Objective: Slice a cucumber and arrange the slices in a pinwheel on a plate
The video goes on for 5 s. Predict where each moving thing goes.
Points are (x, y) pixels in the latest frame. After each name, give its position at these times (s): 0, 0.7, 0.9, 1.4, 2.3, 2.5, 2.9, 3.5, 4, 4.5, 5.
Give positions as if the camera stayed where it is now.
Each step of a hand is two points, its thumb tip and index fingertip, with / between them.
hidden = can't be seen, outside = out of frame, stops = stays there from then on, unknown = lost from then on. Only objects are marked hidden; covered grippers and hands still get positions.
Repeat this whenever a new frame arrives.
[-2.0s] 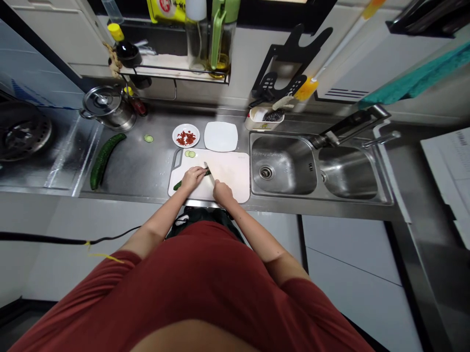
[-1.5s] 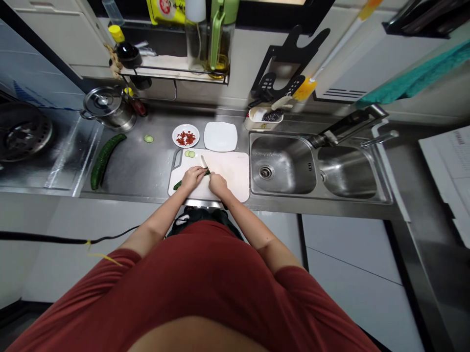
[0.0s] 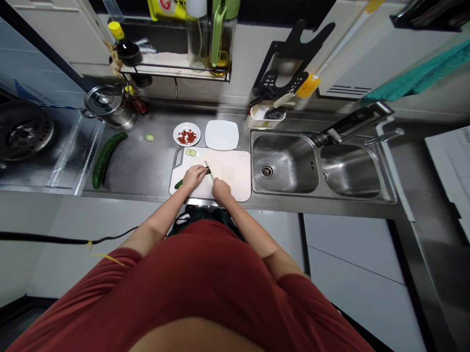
kitchen knife with black handle: (211, 174) (210, 174) (209, 171) (207, 167) (207, 166) (207, 165) (211, 173) (207, 166) (209, 172) (211, 175) (207, 166)

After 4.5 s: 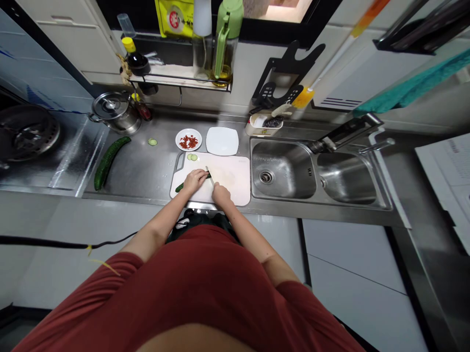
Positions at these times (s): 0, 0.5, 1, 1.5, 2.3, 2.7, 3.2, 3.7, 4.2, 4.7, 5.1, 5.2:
kitchen knife with black handle: (211, 179) (208, 171) (214, 182) (220, 183) (238, 183) (236, 186) (237, 186) (238, 187) (238, 184) (238, 181) (238, 173) (236, 171)
thin cucumber slice: hidden hidden hidden hidden (221, 177) (215, 170) (197, 160) stops
left hand: (206, 176)/(209, 174) (206, 176)/(209, 174) (207, 176)/(209, 174) (207, 176)/(209, 173) (221, 177)/(221, 174) (213, 169)/(211, 170) (196, 162)/(194, 161) (194, 162)/(194, 157) (195, 160)/(196, 157) (192, 159)/(193, 155) (193, 165)/(193, 162) (196, 167)/(196, 164)
right hand: (217, 191)/(215, 188) (214, 183)/(212, 180) (219, 194)/(217, 191) (227, 193)/(226, 191) (238, 185)/(235, 177) (241, 189)/(238, 181) (243, 193)/(240, 183) (243, 193)/(241, 184) (243, 192)/(241, 183) (243, 188)/(242, 183) (238, 183)/(237, 184) (236, 182)/(235, 184)

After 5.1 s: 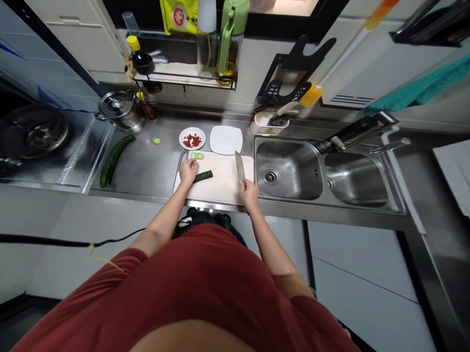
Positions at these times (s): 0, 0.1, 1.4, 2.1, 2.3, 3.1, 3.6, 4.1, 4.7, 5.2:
kitchen knife with black handle: (241, 172) (239, 170) (214, 174) (216, 179) (214, 175) (213, 173) (214, 178) (212, 170) (213, 175) (215, 180)
left hand: (196, 164)/(197, 161) (199, 166)/(199, 163) (209, 175)/(212, 174) stops
right hand: (242, 182)/(240, 183) (239, 181)/(238, 183) (219, 185)/(219, 184) (222, 191)/(220, 189) (220, 188)/(218, 185) (219, 187)/(217, 184) (220, 189)/(218, 186) (218, 184)/(215, 181) (219, 188)/(216, 186) (220, 190)/(218, 188)

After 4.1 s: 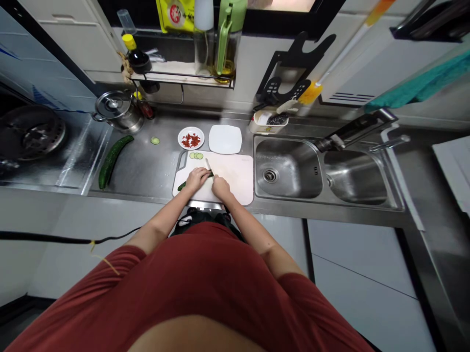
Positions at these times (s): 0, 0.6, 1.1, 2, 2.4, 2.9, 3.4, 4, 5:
kitchen knife with black handle: (211, 170) (212, 175) (214, 179) (213, 176) (212, 172) (214, 177) (210, 170) (214, 180) (213, 178)
right hand: (217, 184)/(215, 181) (218, 188)/(216, 185) (220, 190)/(217, 188) (219, 189)/(217, 187) (218, 187)/(215, 184) (219, 191)/(217, 188) (217, 185)/(215, 182) (220, 194)/(218, 191) (219, 191)/(216, 188)

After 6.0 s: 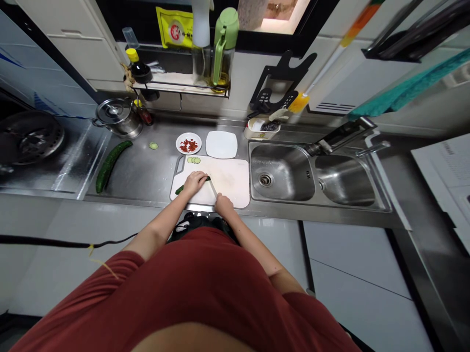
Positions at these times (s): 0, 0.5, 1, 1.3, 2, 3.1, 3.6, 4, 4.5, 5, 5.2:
kitchen knife with black handle: (214, 189) (220, 187) (230, 185) (234, 185) (236, 188) (236, 188) (236, 187) (235, 186) (237, 177) (223, 169) (217, 171)
thin cucumber slice: hidden hidden (222, 177) (220, 176) (205, 164) (201, 161) stops
left hand: (206, 178)/(208, 177) (206, 178)/(208, 176) (206, 171)/(207, 169) (221, 177)/(220, 174) (205, 164)/(203, 163) (197, 162)/(199, 159) (200, 162)/(200, 160) (200, 162)/(201, 162) (195, 161)/(194, 158) (198, 172)/(198, 170) (203, 175)/(203, 173)
right hand: (219, 202)/(218, 199) (226, 198)/(225, 196) (236, 189)/(232, 184) (235, 188)/(231, 180) (241, 194)/(238, 187) (241, 196)/(238, 189) (241, 195)/(239, 189) (239, 193)/(239, 187) (240, 186)/(238, 184) (226, 181)/(223, 179) (221, 182)/(219, 180)

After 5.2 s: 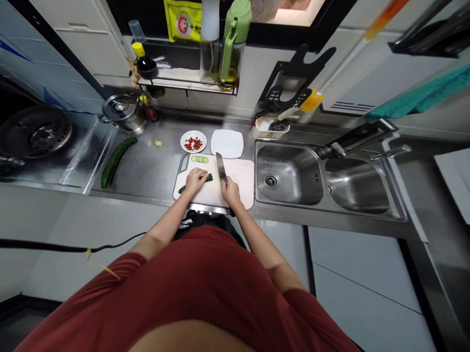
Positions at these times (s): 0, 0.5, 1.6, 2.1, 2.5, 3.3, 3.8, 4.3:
kitchen knife with black handle: (222, 171) (215, 175) (214, 176) (217, 185) (215, 181) stops
right hand: (225, 183)/(223, 180) (220, 186)/(218, 183) (219, 189)/(217, 186) (222, 197)/(220, 195) (220, 194)/(218, 190) stops

